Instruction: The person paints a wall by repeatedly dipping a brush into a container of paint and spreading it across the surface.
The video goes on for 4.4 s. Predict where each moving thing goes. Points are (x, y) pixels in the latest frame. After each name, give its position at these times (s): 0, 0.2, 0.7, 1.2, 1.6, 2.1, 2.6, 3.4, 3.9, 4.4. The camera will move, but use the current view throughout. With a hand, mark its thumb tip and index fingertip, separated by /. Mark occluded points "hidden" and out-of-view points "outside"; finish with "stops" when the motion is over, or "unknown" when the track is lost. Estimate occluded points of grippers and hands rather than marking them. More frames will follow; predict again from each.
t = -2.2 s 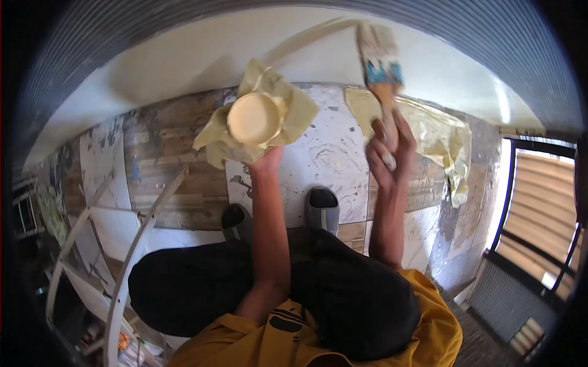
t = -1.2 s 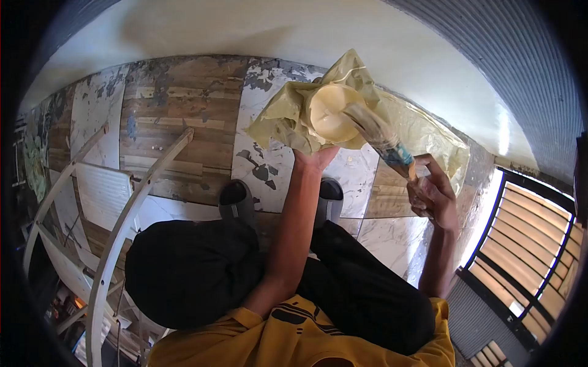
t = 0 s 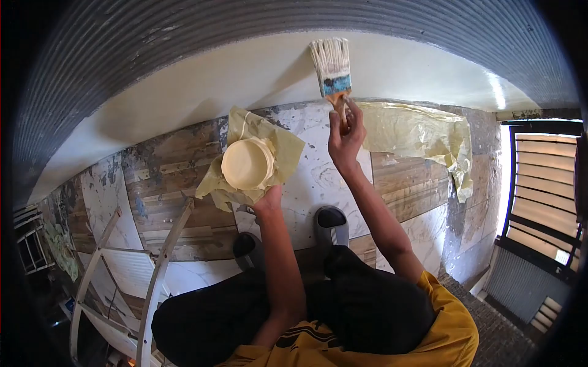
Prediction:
paintbrush with wooden handle and blue band: (335, 85) (327, 90) (315, 116) (314, 112) (337, 101) (316, 95) (324, 135) (346, 118) (335, 101) (332, 122)
round paint container with yellowish plastic wrap: (247, 164) (244, 165) (243, 167) (239, 170) (237, 172) (235, 174) (234, 174) (231, 175) (233, 175) (241, 173)
right hand: (335, 113)/(346, 100) (327, 114)/(334, 107) (322, 132)/(325, 126) (326, 128)/(319, 130) (351, 128)/(343, 129) (321, 121)/(324, 112) (330, 152)/(335, 143) (351, 152)/(358, 137) (336, 122)/(339, 117) (338, 138)/(340, 132)

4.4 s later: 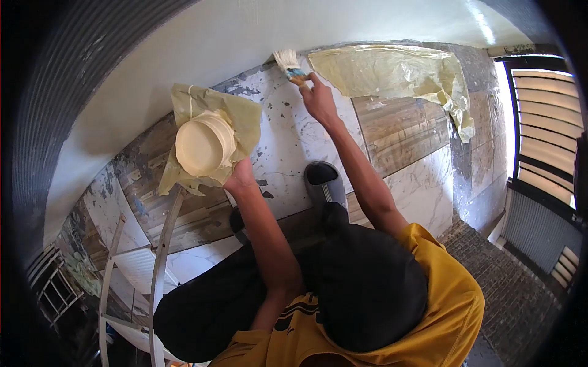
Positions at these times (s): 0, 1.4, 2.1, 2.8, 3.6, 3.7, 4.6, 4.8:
paintbrush with wooden handle and blue band: (295, 73) (326, 70) (333, 64) (299, 55) (291, 38) (314, 41) (289, 85) (284, 60)
left hand: (190, 163)/(201, 130) (192, 162)/(201, 131) (191, 166)/(201, 132) (186, 170)/(195, 135) (187, 173)/(194, 139) stops
right hand: (305, 88)/(307, 82) (340, 87)/(335, 93) (344, 76)/(342, 77) (315, 66)/(310, 68) (316, 62)/(313, 71) (342, 71)/(328, 68) (303, 98)/(299, 99) (301, 72)/(295, 73)

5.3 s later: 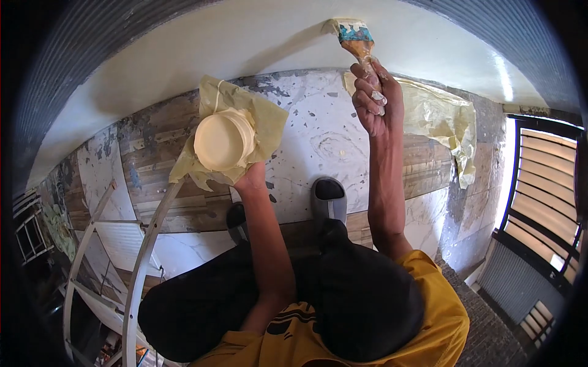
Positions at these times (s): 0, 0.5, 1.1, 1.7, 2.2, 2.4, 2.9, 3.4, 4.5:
paintbrush with wooden handle and blue band: (356, 38) (354, 50) (334, 59) (324, 60) (330, 44) (305, 59) (338, 121) (251, 157) (319, 138)
round paint container with yellowish plastic wrap: (223, 141) (224, 141) (215, 144) (217, 145) (214, 145) (215, 145) (218, 143) (233, 137) (254, 131)
left hand: (205, 156)/(219, 127) (205, 157)/(220, 126) (197, 162)/(211, 129) (197, 163)/(212, 130) (196, 164)/(210, 131) (196, 165)/(210, 132) (192, 165)/(205, 133) (195, 159)/(209, 125) (219, 147)/(243, 117)
right hand: (377, 63)/(368, 64) (379, 82)/(370, 72) (335, 85)/(338, 75) (335, 83)/(337, 74) (333, 80)/(341, 65) (307, 85)/(312, 75) (361, 157)/(357, 130) (305, 179)/(275, 158) (343, 158)/(318, 145)

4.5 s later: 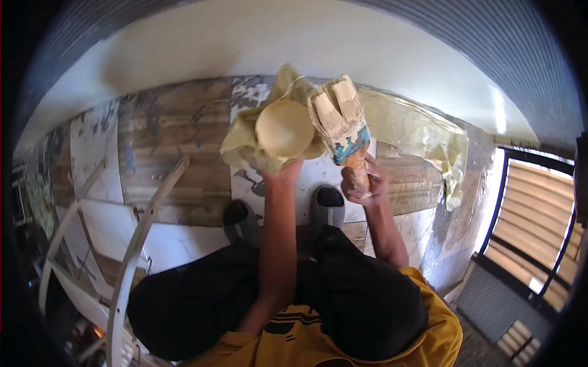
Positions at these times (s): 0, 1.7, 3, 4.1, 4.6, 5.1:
paintbrush with wooden handle and blue band: (350, 145) (366, 69) (332, 57) (329, 88) (347, 67) (348, 107)
round paint container with yellowish plastic wrap: (284, 128) (230, 137) (249, 127) (237, 135) (236, 136) (229, 137)
left hand: (245, 138)/(275, 112) (210, 160)/(226, 133) (214, 136)/(237, 115) (207, 146)/(229, 122) (207, 146)/(227, 125) (201, 149)/(221, 124)
right hand: (370, 166)/(348, 151) (354, 101)/(366, 91) (329, 86)/(336, 76) (337, 101)/(336, 102) (360, 91)/(358, 95) (360, 133)/(358, 138)

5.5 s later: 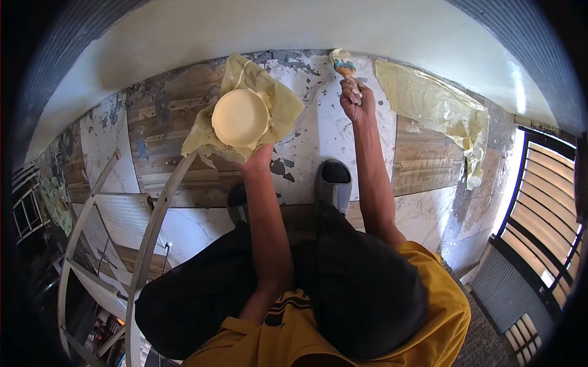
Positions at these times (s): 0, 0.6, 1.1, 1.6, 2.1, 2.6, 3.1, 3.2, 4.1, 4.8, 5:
paintbrush with wooden handle and blue band: (345, 66) (380, 72) (376, 69) (408, 49) (359, 46) (334, 74) (325, 56) (325, 46) (363, 65) (319, 28) (351, 16)
round paint container with yellowish plastic wrap: (241, 117) (240, 118) (237, 120) (243, 117) (239, 117) (234, 120) (224, 126) (224, 126) (225, 124) (222, 126) (225, 122)
left hand: (213, 132)/(233, 108) (211, 133)/(231, 108) (211, 134)/(230, 107) (218, 129)/(237, 105) (213, 131)/(232, 106) (211, 135)/(229, 111) (205, 140)/(221, 116) (204, 140)/(220, 117) stops
right hand: (354, 79)/(354, 81) (389, 95)/(383, 96) (384, 98)/(378, 96) (417, 86)/(414, 86) (370, 63)/(372, 65) (350, 95)/(348, 98) (336, 72)/(335, 71) (339, 58)/(340, 57) (383, 109)/(377, 117) (338, 46)/(337, 46) (388, 68)/(374, 66)

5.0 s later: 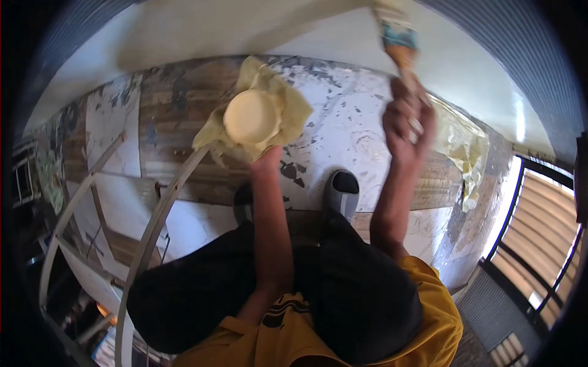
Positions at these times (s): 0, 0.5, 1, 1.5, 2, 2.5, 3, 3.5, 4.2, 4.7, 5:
paintbrush with wooden handle and blue band: (400, 40) (312, 136) (287, 136) (296, 135) (350, 123) (365, 120) (366, 144) (335, 148) (327, 144) (378, 70) (355, 58)
round paint container with yellowish plastic wrap: (252, 117) (273, 109) (279, 109) (284, 106) (285, 94) (295, 81) (277, 93) (265, 114) (276, 91) (263, 98) (234, 109)
left hand: (225, 133)/(245, 111) (230, 122)/(257, 93) (233, 120)/(258, 93) (238, 114)/(264, 89) (240, 100)/(268, 74) (250, 89)/(280, 64) (232, 109)/(262, 79) (224, 126)/(250, 97) (243, 109)/(272, 87) (233, 107)/(257, 85) (210, 119)/(230, 96)
right hand: (423, 90)/(413, 87) (362, 173)/(347, 145) (336, 168)/(319, 143) (349, 168)/(332, 142) (388, 145)/(373, 125) (399, 156)/(395, 124) (403, 175)/(394, 145) (375, 177)/(367, 161) (338, 155)/(339, 149) (371, 97)/(386, 84) (350, 81)/(364, 68)

